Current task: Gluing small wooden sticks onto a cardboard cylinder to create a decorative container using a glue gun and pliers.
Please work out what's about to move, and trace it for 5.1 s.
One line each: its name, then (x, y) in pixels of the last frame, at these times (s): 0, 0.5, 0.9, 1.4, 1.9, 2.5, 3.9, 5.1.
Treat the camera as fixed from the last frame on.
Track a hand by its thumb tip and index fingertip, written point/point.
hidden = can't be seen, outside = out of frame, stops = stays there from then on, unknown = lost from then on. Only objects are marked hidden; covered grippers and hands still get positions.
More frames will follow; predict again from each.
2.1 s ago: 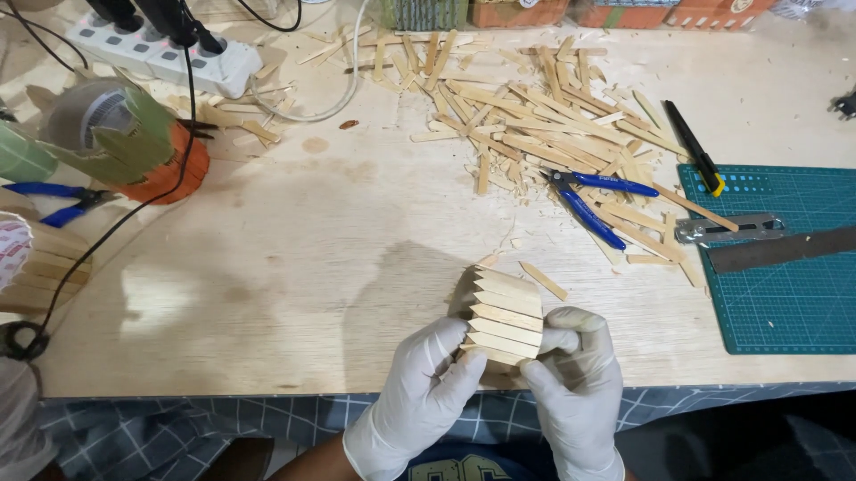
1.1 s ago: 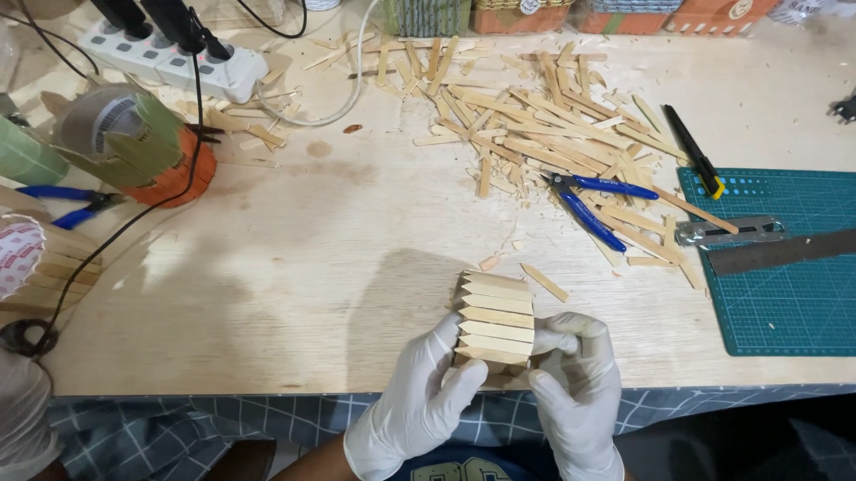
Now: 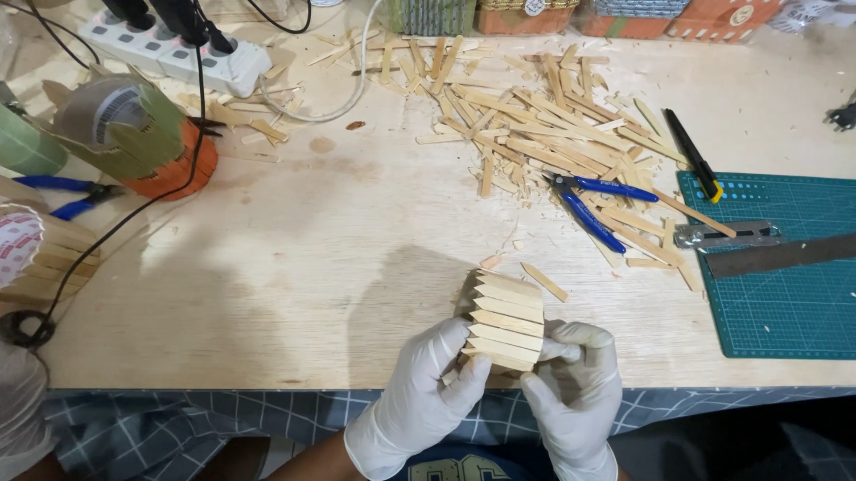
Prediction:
cardboard cylinder with wooden pickets: (506, 323) (506, 323) (504, 319) (507, 320) (431, 250) (418, 148) (446, 139) (446, 139)
pointed wooden stick: (543, 281) (543, 281) (543, 281) (543, 281) (543, 281) (545, 276) (472, 155) (423, 228)
left hand: (489, 355)/(498, 343) (493, 357)/(505, 332) (492, 354)/(506, 329) (490, 355)/(504, 345) (442, 297)/(430, 288) (433, 185)/(425, 149) (417, 151)/(419, 142) (348, 236)/(353, 235)
right hand: (521, 379)/(555, 340) (520, 370)/(556, 344) (528, 371)/(560, 335) (543, 379)/(558, 334) (593, 309)/(591, 283) (561, 286)/(578, 282) (484, 177)/(485, 158) (434, 227)/(434, 216)

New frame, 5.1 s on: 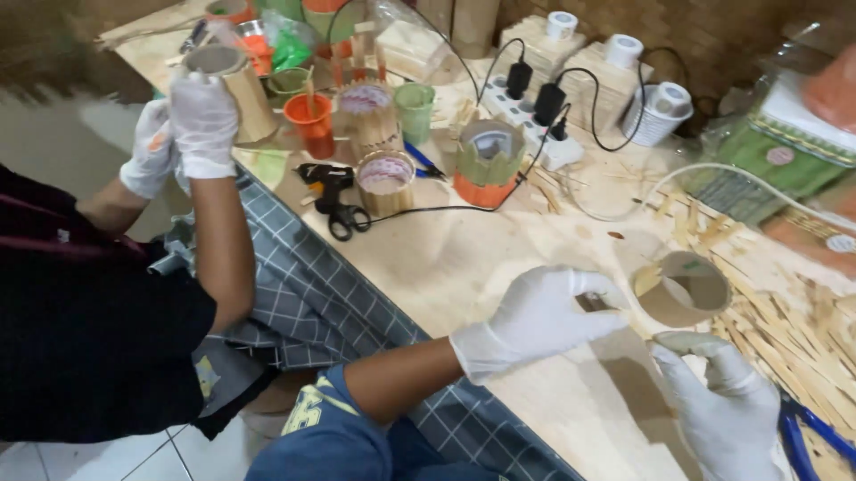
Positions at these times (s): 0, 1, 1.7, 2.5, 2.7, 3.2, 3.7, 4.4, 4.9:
pointed wooden stick: (651, 345) (310, 331) (348, 332) (531, 172) (535, 191) (539, 205) (544, 213) (548, 225) (544, 228)
black hot glue gun: (326, 183) (308, 176) (325, 160) (590, 243) (594, 245) (610, 263) (613, 255) (603, 262) (602, 261)
left hand: (622, 316)/(618, 316) (284, 349)/(285, 347) (323, 345)/(319, 343) (512, 176)/(507, 175) (514, 193)/(509, 192) (524, 202)/(520, 202) (528, 208)/(524, 216) (535, 221)/(534, 221) (536, 225)/(532, 227)
right hand: (660, 351)/(667, 343) (293, 197)/(328, 173) (351, 188)/(350, 141) (579, 270)/(599, 254) (569, 272)/(595, 259) (564, 280)/(574, 289) (592, 274)/(586, 281) (586, 280)/(584, 305) (586, 279)/(586, 304)

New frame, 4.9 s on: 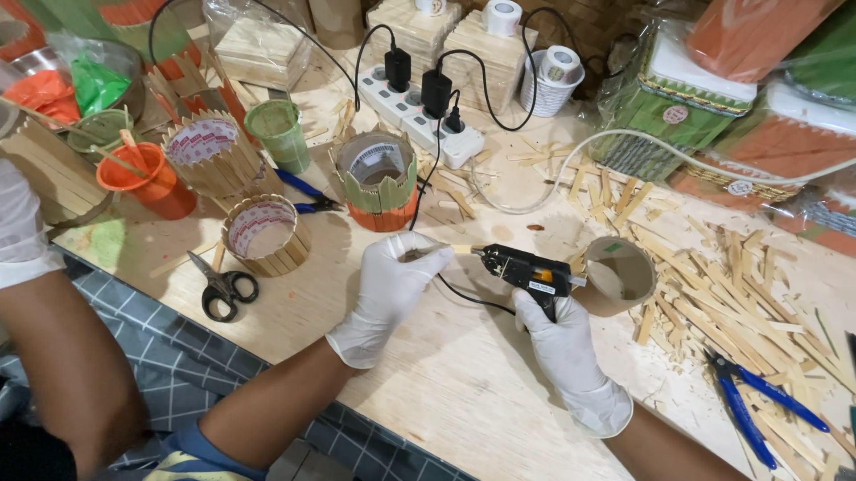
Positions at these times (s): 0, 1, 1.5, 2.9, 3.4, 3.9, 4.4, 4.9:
pointed wooden stick: (460, 250) (460, 251) (461, 251) (427, 214) (485, 267) (632, 385) (703, 356) (738, 349)
black hot glue gun: (530, 274) (529, 275) (530, 275) (472, 277) stops
left hand: (450, 250)/(447, 253) (452, 254)/(445, 251) (452, 254)/(445, 253) (408, 220)/(403, 220) (472, 267)/(464, 252) (619, 367)/(621, 353) (625, 308)/(641, 280) (641, 337)/(642, 318)
right hand: (518, 294)/(524, 323) (505, 289)/(511, 317) (506, 293)/(511, 322) (486, 312)/(490, 268) (549, 293)/(548, 284) (644, 395)/(632, 385) (707, 378)/(702, 365) (729, 371)/(734, 355)

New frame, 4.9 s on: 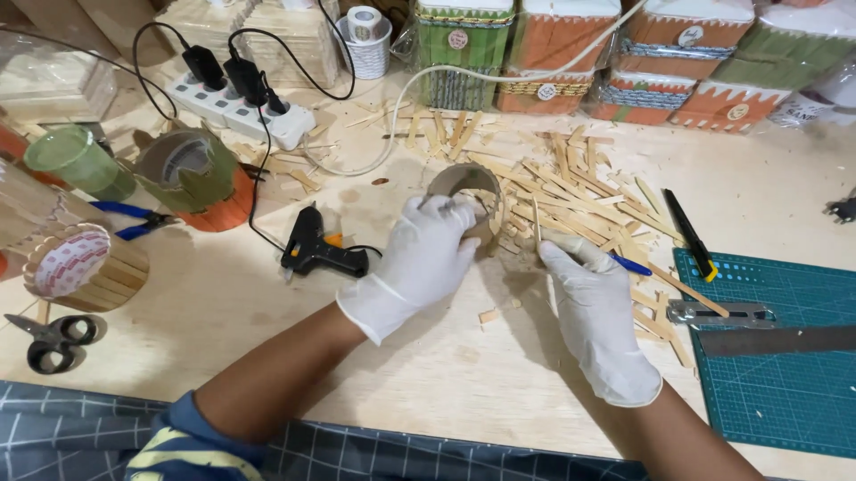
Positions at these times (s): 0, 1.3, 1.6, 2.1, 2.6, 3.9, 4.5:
cardboard cylinder with wooden pickets: (468, 207) (469, 264) (473, 266) (470, 264) (470, 264) (472, 276) (472, 276)
pointed wooden stick: (538, 224) (465, 281) (464, 281) (460, 277) (458, 277) (468, 284) (466, 284)
left hand: (474, 244)/(466, 227) (459, 284)/(471, 258) (461, 292)/(472, 269) (455, 272)/(472, 249) (453, 271)/(472, 253) (454, 274)/(466, 267) (452, 274)/(470, 262)
right hand: (534, 246)/(539, 231) (503, 294)/(485, 272) (504, 290)/(484, 271) (498, 286)/(483, 270) (495, 288)/(485, 271) (502, 294)/(503, 283) (502, 299)/(506, 280)

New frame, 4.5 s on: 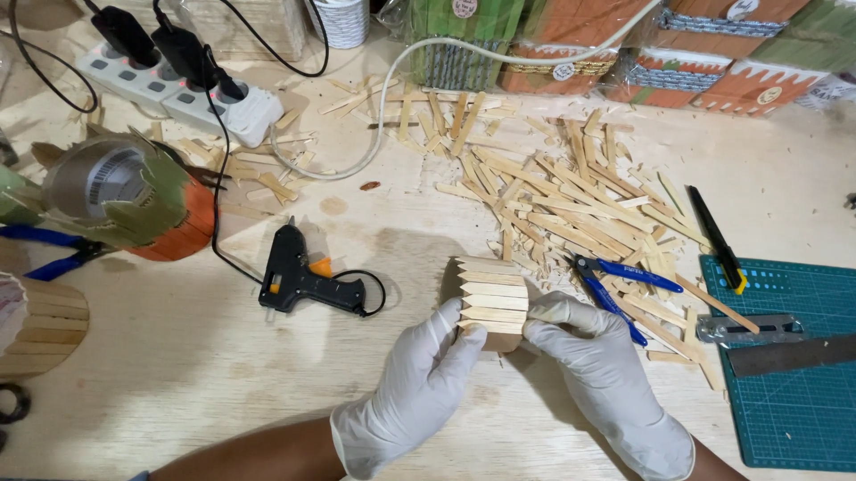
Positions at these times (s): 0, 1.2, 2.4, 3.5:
pointed wooden stick: (491, 326) (493, 326) (507, 334) (489, 325)
left hand: (481, 327)/(497, 303) (479, 326)/(499, 293) (494, 342)/(508, 313) (495, 330)/(499, 301)
right hand: (529, 335)/(533, 314) (529, 329)/(532, 322) (531, 347)/(537, 312) (540, 318)/(529, 305)

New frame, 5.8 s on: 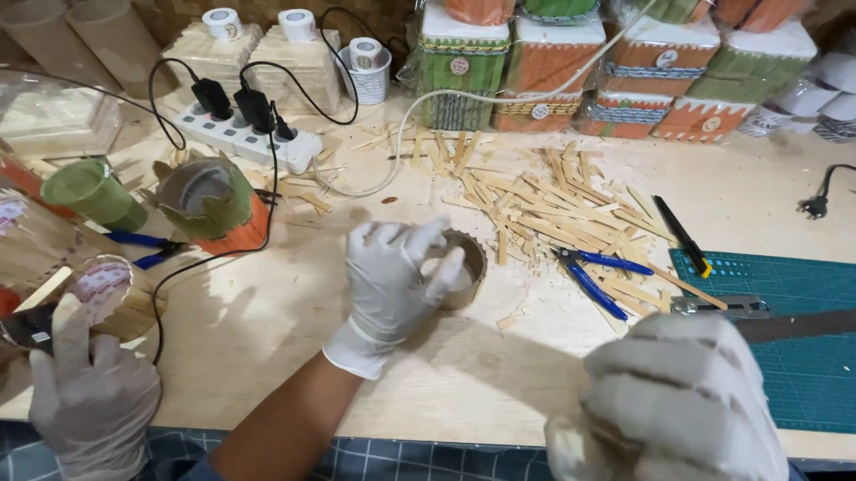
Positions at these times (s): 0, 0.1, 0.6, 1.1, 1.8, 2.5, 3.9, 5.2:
left hand: (455, 250)/(448, 228) (426, 223)/(425, 204) (422, 224)/(426, 201) (403, 217)/(416, 210) (408, 208)/(413, 197) (450, 260)/(449, 256) (457, 282)/(453, 278) (412, 188)/(435, 198)
right hand: (545, 431)/(585, 423) (545, 411)/(603, 433) (557, 398)/(559, 393) (522, 232)/(523, 228) (487, 272)/(485, 262) (496, 261)/(488, 238) (593, 218)/(599, 212) (590, 232)/(597, 229)

